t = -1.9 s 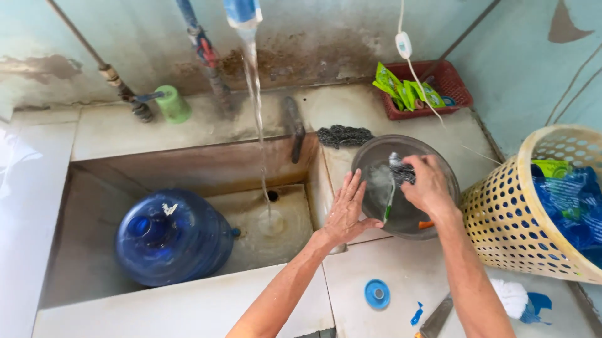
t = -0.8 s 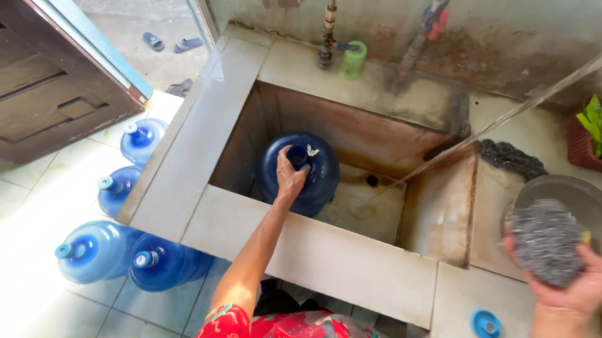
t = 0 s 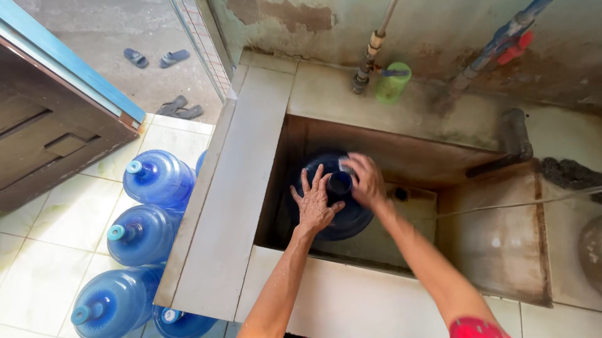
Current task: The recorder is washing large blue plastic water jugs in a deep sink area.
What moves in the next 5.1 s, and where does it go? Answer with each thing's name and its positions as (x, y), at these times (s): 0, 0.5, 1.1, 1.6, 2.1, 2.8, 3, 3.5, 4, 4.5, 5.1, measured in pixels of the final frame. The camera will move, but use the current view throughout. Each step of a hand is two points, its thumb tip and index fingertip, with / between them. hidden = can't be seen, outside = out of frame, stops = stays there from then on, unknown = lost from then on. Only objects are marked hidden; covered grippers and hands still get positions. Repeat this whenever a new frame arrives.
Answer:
silver steel wool scouring pad: (347, 169) (352, 195) (353, 198) (358, 197) (349, 179) (363, 209) (351, 172) (362, 212) (367, 197) (313, 158) (317, 158)
left hand: (343, 207)/(330, 175) (342, 205)/(330, 174) (344, 204)/(328, 174) (348, 193)/(339, 175) (358, 216)/(323, 168) (355, 214)/(318, 166) (355, 213)/(320, 169) (346, 205)/(348, 181) (352, 216)/(311, 167) (352, 215)/(303, 169) (353, 213)/(307, 166)
right hand: (349, 177)/(344, 162) (355, 199)/(352, 188) (353, 201)/(351, 193) (360, 215)/(360, 202) (356, 189)/(354, 179) (365, 217)/(360, 205) (358, 183)/(354, 174) (360, 210)/(361, 199) (364, 201)/(361, 191) (317, 165)/(317, 158) (320, 163)/(320, 156)

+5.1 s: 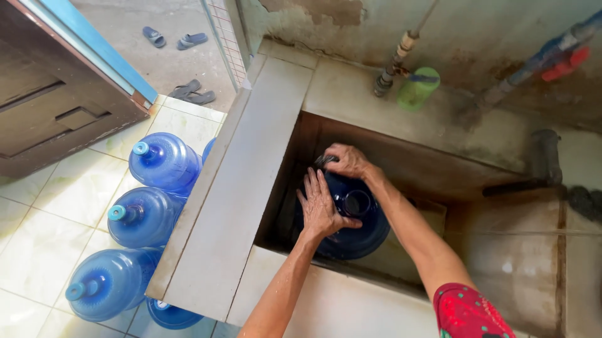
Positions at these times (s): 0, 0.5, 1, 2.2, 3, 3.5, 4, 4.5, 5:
large blue plastic water jug: (344, 211) (345, 217) (336, 199) (346, 209) (348, 211) (336, 215) (324, 168) (295, 192) outside
silver steel wool scouring pad: (326, 161) (398, 236) (371, 213) (387, 202) (392, 208) (399, 269) (382, 238) (376, 231) outside
left hand: (359, 224)/(316, 169) (357, 227)/(352, 175) (359, 191)/(337, 173) (359, 212)/(360, 186) (353, 170)/(338, 167) (381, 245)/(348, 207) (363, 325)/(326, 313) outside/(228, 325) (285, 322)/(246, 293)
right hand: (329, 166)/(330, 159) (391, 222)/(396, 219) (369, 207)/(375, 199) (383, 190)/(389, 184) (392, 200)/(393, 198) (417, 244)/(412, 233) (414, 207)/(415, 190) (382, 211)/(382, 202) outside

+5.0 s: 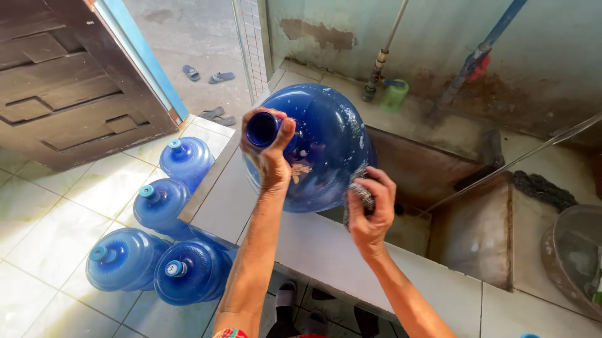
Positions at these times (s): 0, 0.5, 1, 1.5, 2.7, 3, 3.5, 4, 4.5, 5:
large blue plastic water jug: (310, 147) (301, 157) (292, 157) (291, 158) (293, 157) (295, 159) (293, 153) (286, 158) (283, 151) (286, 153)
silver steel wool scouring pad: (359, 195) (312, 175) (304, 170) (330, 102) (382, 120) (392, 145) (357, 182) (284, 90) (266, 79) (249, 92)
left hand: (292, 121)/(272, 115) (207, 140)/(209, 135) (193, 143)/(193, 137) (197, 156)/(192, 139) (190, 168)/(183, 148) (194, 148)/(189, 139) (180, 118)/(185, 118) (172, 140)/(169, 135) (186, 138)/(179, 130) (188, 140)/(185, 133)
right hand: (356, 182)/(363, 174) (312, 171)/(312, 160) (299, 161)/(300, 150) (328, 105)/(333, 104) (367, 107)/(368, 108) (377, 142)/(385, 131) (340, 184)/(358, 168) (276, 96)/(290, 96) (263, 90)/(275, 87) (238, 101)/(246, 89)

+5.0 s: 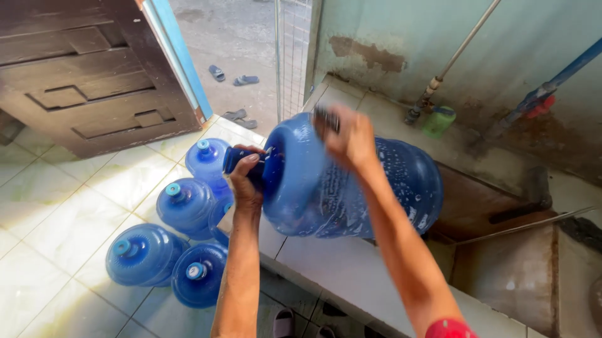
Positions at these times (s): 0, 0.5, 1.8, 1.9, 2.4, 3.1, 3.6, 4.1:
large blue plastic water jug: (348, 180) (343, 177) (361, 183) (361, 182) (357, 180) (360, 183) (344, 180) (361, 180)
silver steel wool scouring pad: (326, 119) (313, 161) (378, 152) (368, 207) (389, 121) (426, 138) (446, 202) (382, 117)
left hand: (253, 158)/(249, 150) (252, 158)/(248, 150) (295, 151)/(288, 147) (291, 151)/(286, 147) (277, 169)/(271, 158) (271, 179)/(264, 160) (247, 148)/(247, 148) (296, 151)/(290, 137)
right hand: (315, 126)/(323, 115) (310, 155)/(313, 144) (366, 150)/(375, 143) (363, 188)/(372, 182) (380, 128)/(390, 124) (417, 139)/(423, 138) (434, 194)/(447, 186) (371, 126)/(375, 128)

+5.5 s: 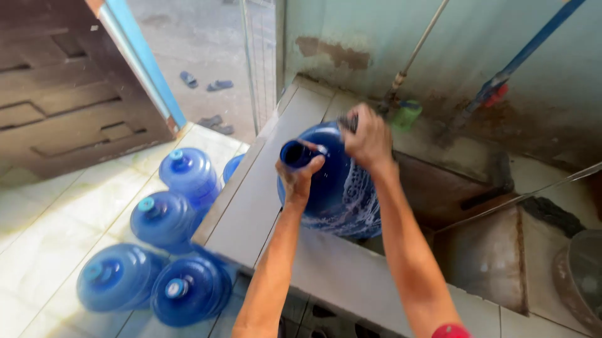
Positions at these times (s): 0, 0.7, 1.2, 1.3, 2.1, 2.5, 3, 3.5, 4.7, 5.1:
large blue plastic water jug: (334, 183) (338, 189) (340, 199) (339, 198) (340, 201) (339, 197) (358, 179) (332, 123) (305, 124) (301, 119)
silver steel wool scouring pad: (349, 123) (375, 190) (370, 182) (364, 171) (364, 196) (365, 178) (406, 222) (398, 162) (330, 140) (268, 92)
left hand: (320, 164)/(310, 153) (350, 176)/(340, 162) (345, 189)/(340, 174) (344, 189)/(339, 175) (354, 192)/(345, 176) (353, 176)/(334, 171) (393, 144)/(370, 136) (340, 162)/(310, 135) (252, 184)/(236, 166) (252, 186)/(240, 173)
right hand: (340, 132)/(351, 120) (374, 192)/(380, 182) (367, 187)/(369, 178) (362, 177)/(362, 168) (366, 199)/(362, 185) (361, 178)/(361, 177) (410, 200)/(405, 196) (401, 152)/(404, 145) (325, 139)/(332, 126) (264, 100)/(269, 89)

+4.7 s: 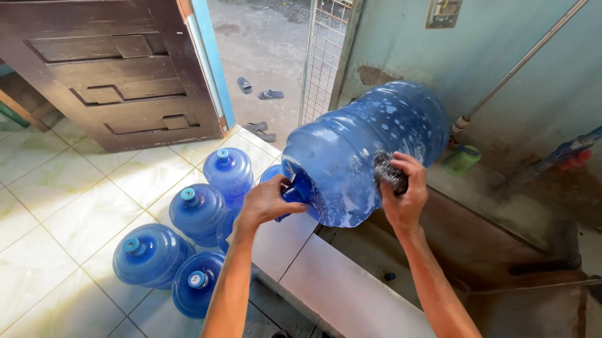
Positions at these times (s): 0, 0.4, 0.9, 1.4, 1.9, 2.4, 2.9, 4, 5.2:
large blue plastic water jug: (362, 150) (358, 144) (351, 142) (363, 147) (386, 147) (392, 142) (394, 148) (396, 157) (399, 156)
silver steel wool scouring pad: (389, 173) (336, 116) (358, 141) (416, 167) (380, 193) (402, 183) (390, 167) (434, 198) (452, 168)
left hand: (299, 198)/(287, 177) (298, 199)/(289, 185) (302, 200)/(289, 185) (335, 221)/(341, 224) (386, 240)/(384, 231) (404, 246)/(388, 229) (397, 255)/(394, 249) (389, 254)/(386, 250) (388, 252)/(384, 244)
right hand: (384, 171)/(395, 160) (331, 123)/(338, 113) (349, 140)/(355, 131) (399, 161)/(412, 161) (379, 189)/(386, 186) (398, 186)/(408, 177) (389, 174)/(403, 165) (427, 195)/(438, 195) (444, 167)/(457, 166)

